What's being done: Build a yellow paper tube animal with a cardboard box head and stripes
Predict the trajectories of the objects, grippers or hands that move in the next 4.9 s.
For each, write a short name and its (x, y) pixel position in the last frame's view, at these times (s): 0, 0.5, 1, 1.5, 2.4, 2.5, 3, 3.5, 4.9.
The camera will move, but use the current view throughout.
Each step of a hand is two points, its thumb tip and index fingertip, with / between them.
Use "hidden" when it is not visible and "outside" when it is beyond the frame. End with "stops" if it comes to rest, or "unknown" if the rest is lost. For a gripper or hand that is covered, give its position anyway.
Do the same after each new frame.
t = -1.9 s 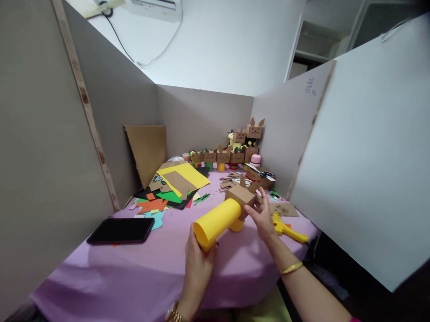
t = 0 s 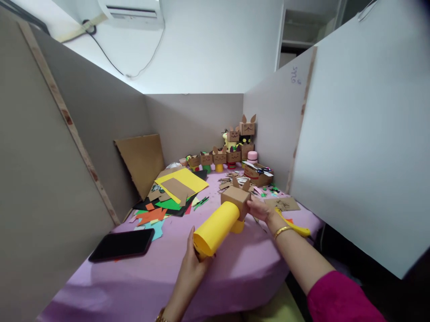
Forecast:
yellow tube animal with cardboard box head: (226, 218) (247, 223) (238, 252) (233, 249) (239, 251) (240, 251) (243, 259) (238, 263) (234, 256)
short striped yellow paper tube: (202, 255) (188, 235) (216, 220) (225, 208) (204, 220) (205, 219) (195, 233) hidden (243, 218)
left hand: (212, 251)/(193, 228) (197, 236)/(175, 218) (207, 227)/(225, 212) (215, 212)/(233, 202) (199, 223)/(199, 204) (200, 224)/(199, 205) (192, 244)/(193, 217) unknown
right hand: (243, 198)/(235, 193) (256, 197)/(246, 201) (251, 216)/(243, 221) (244, 214)/(238, 219) (262, 219)/(248, 221) (262, 219)/(249, 221) (263, 226)/(251, 228) (261, 229)/(248, 230) (251, 224)/(240, 231)

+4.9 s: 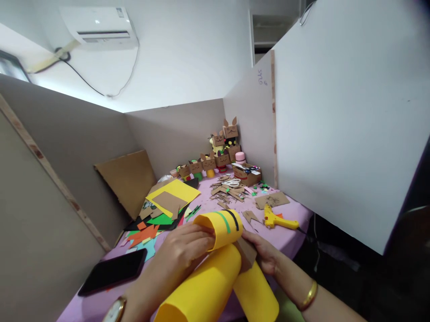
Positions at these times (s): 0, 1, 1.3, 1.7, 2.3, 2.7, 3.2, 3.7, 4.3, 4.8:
yellow tube animal with cardboard box head: (222, 266) (220, 261) (221, 261) (222, 262) (218, 262) (219, 260) (231, 233) (229, 217) (226, 217) (219, 225)
short striped yellow paper tube: (220, 228) (207, 232) (202, 237) (192, 238) (193, 231) (208, 230) (179, 235) (191, 247) (197, 249) (193, 261)
left hand: (213, 249)/(217, 252) (203, 251)/(202, 258) (199, 255)/(197, 263) (189, 255)/(188, 265) (185, 253)/(187, 261) (202, 245)/(202, 251) (183, 244)/(189, 236) (194, 252)/(189, 241) (199, 259)/(196, 252) (196, 282)/(189, 274)
right hand: (236, 230)/(227, 238) (238, 225)/(230, 232) (239, 224)/(231, 230) (244, 226)/(231, 227) (240, 227)/(231, 227) (237, 223)/(229, 229) (256, 212)/(247, 213) (255, 212)/(256, 202) (249, 213)/(251, 204) (241, 219)/(243, 206)

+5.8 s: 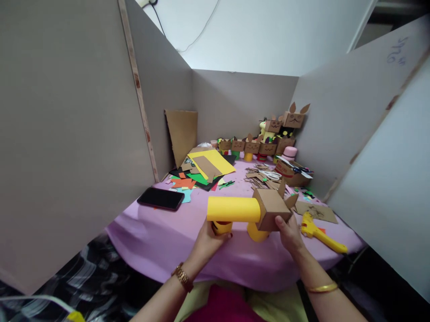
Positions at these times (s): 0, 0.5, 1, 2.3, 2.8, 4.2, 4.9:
yellow tube animal with cardboard box head: (247, 210) (247, 209) (248, 208) (250, 204) (251, 201) (264, 197) (263, 198)
left hand: (230, 235)/(222, 216) (227, 233)/(211, 206) (218, 231)/(218, 215) (227, 227)/(209, 201) (229, 252)/(218, 231) (249, 215)/(261, 214) (257, 241)/(255, 240)
right hand: (275, 215)/(276, 197) (270, 216)/(274, 198) (273, 218)/(276, 195) (272, 216)/(268, 199) (277, 204)/(272, 192) (299, 206)/(290, 190) (290, 206)/(284, 191)

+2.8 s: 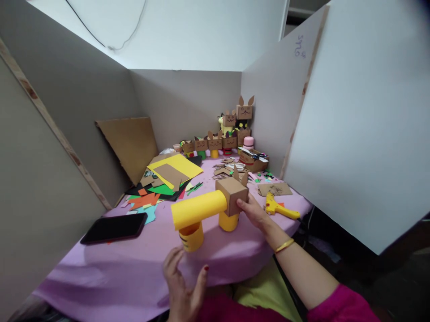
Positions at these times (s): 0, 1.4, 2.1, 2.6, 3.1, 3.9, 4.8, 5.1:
yellow tube animal with cardboard box head: (213, 205) (224, 197) (223, 198) (214, 208) stops
left hand: (200, 265)/(183, 249) (216, 218)/(227, 212) (224, 243)/(225, 241) (187, 247)/(167, 231) (196, 243)/(175, 222) (188, 246)/(185, 232) (188, 241)/(183, 225) (188, 243)/(185, 228)
right hand: (237, 200)/(233, 189) (252, 197)/(246, 183) (248, 198)/(244, 184) (238, 206)/(236, 188) (238, 208)/(235, 191) (259, 204)/(261, 186) (279, 207)/(276, 199) (286, 213)/(284, 201)

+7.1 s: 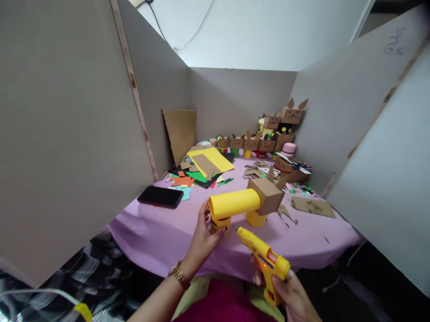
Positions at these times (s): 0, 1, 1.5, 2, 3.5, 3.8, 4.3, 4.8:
yellow tube animal with cardboard box head: (247, 201) (247, 201) (247, 201) (247, 201) (245, 200) (246, 200) (253, 196) (264, 189)
short striped yellow paper tube: (221, 224) (220, 222) (221, 222) (223, 225) (230, 221) stops
yellow hot glue gun: (265, 259) (268, 255) (269, 254) (272, 253) (276, 247) (276, 246) (290, 246) (323, 245)
left hand: (225, 226)/(208, 201) (227, 224)/(206, 198) (227, 224)/(208, 198) (215, 223)/(217, 216) (217, 222)/(223, 218) (217, 222)/(223, 218) (225, 214)/(230, 214) (248, 204)/(244, 206)
right hand: (276, 276)/(257, 260) (276, 275)/(257, 260) (276, 273)/(258, 260) (275, 272)/(256, 260) (267, 265)/(254, 252) (268, 262)/(255, 251) (275, 261)/(262, 252) (295, 259)/(277, 249)

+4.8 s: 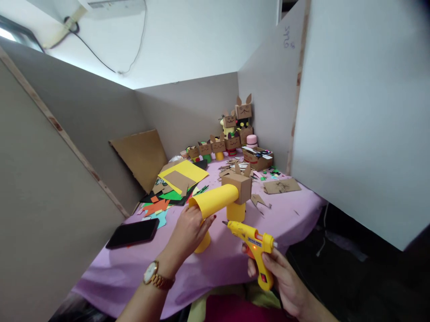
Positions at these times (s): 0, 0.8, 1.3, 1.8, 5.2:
yellow tube animal with cardboard box head: (226, 195) (222, 187) (217, 189) (224, 186) (246, 230)
yellow hot glue gun: (254, 243) (266, 239) (269, 236) (286, 232) (266, 271)
left hand: (213, 216)/(213, 217) (222, 203)/(216, 209) (217, 178)/(212, 183) (210, 172)/(212, 175) (209, 247)/(236, 242)
right hand: (261, 254)/(249, 250) (272, 247)/(259, 244) (276, 246)/(263, 242) (294, 241)/(276, 236) (276, 296)/(271, 290)

